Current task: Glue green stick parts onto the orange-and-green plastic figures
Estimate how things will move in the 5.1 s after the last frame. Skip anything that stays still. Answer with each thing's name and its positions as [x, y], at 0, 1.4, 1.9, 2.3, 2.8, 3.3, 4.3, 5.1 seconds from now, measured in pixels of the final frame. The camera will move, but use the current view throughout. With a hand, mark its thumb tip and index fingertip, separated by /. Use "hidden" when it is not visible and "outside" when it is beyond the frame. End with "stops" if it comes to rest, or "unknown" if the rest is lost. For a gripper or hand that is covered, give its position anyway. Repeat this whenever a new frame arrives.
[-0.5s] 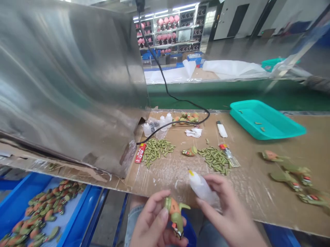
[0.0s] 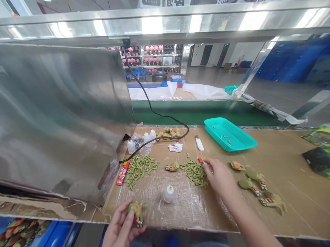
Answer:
clear lighter with red and yellow top: [203, 163] [177, 187] stops
left hand: [135, 210]/[132, 200] [138, 208]/[139, 200] stops
right hand: [201, 167]/[200, 164] [176, 181]/[178, 190] stops

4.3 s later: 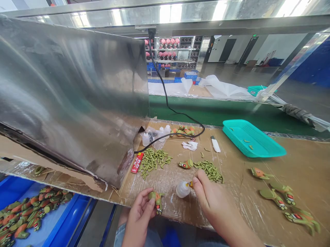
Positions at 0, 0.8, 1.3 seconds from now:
clear lighter with red and yellow top: [192, 184] [192, 182] [234, 172]
right hand: [194, 178]/[197, 187] [194, 177]/[196, 185] [230, 171]/[231, 173]

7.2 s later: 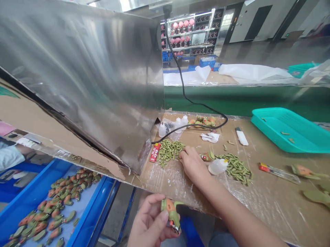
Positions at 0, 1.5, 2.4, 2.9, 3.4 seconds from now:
orange-and-green plastic figure: [171, 213] [190, 221] [201, 244] [208, 246] [208, 229]
left hand: [170, 211]/[165, 198] [191, 220]/[183, 203] unknown
right hand: [177, 156]/[178, 153] [208, 216]/[193, 211] [211, 236]/[207, 241] [219, 245]/[215, 246] [214, 240]/[209, 222]

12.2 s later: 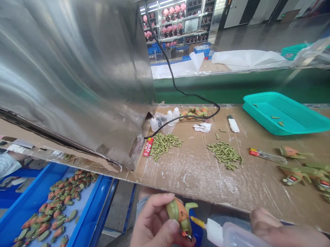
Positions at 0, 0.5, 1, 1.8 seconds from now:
orange-and-green plastic figure: hidden [179, 214] [172, 203] [163, 191]
green stick part: hidden [191, 205] [181, 193] [169, 179]

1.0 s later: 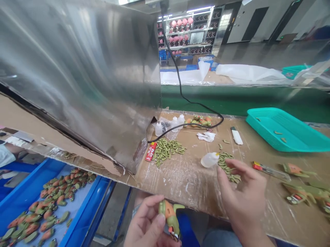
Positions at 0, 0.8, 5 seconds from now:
orange-and-green plastic figure: [179, 213] [169, 198] hidden
green stick part: [188, 202] [175, 187] hidden
right hand: [209, 163]/[216, 156] [183, 180]/[185, 180] unknown

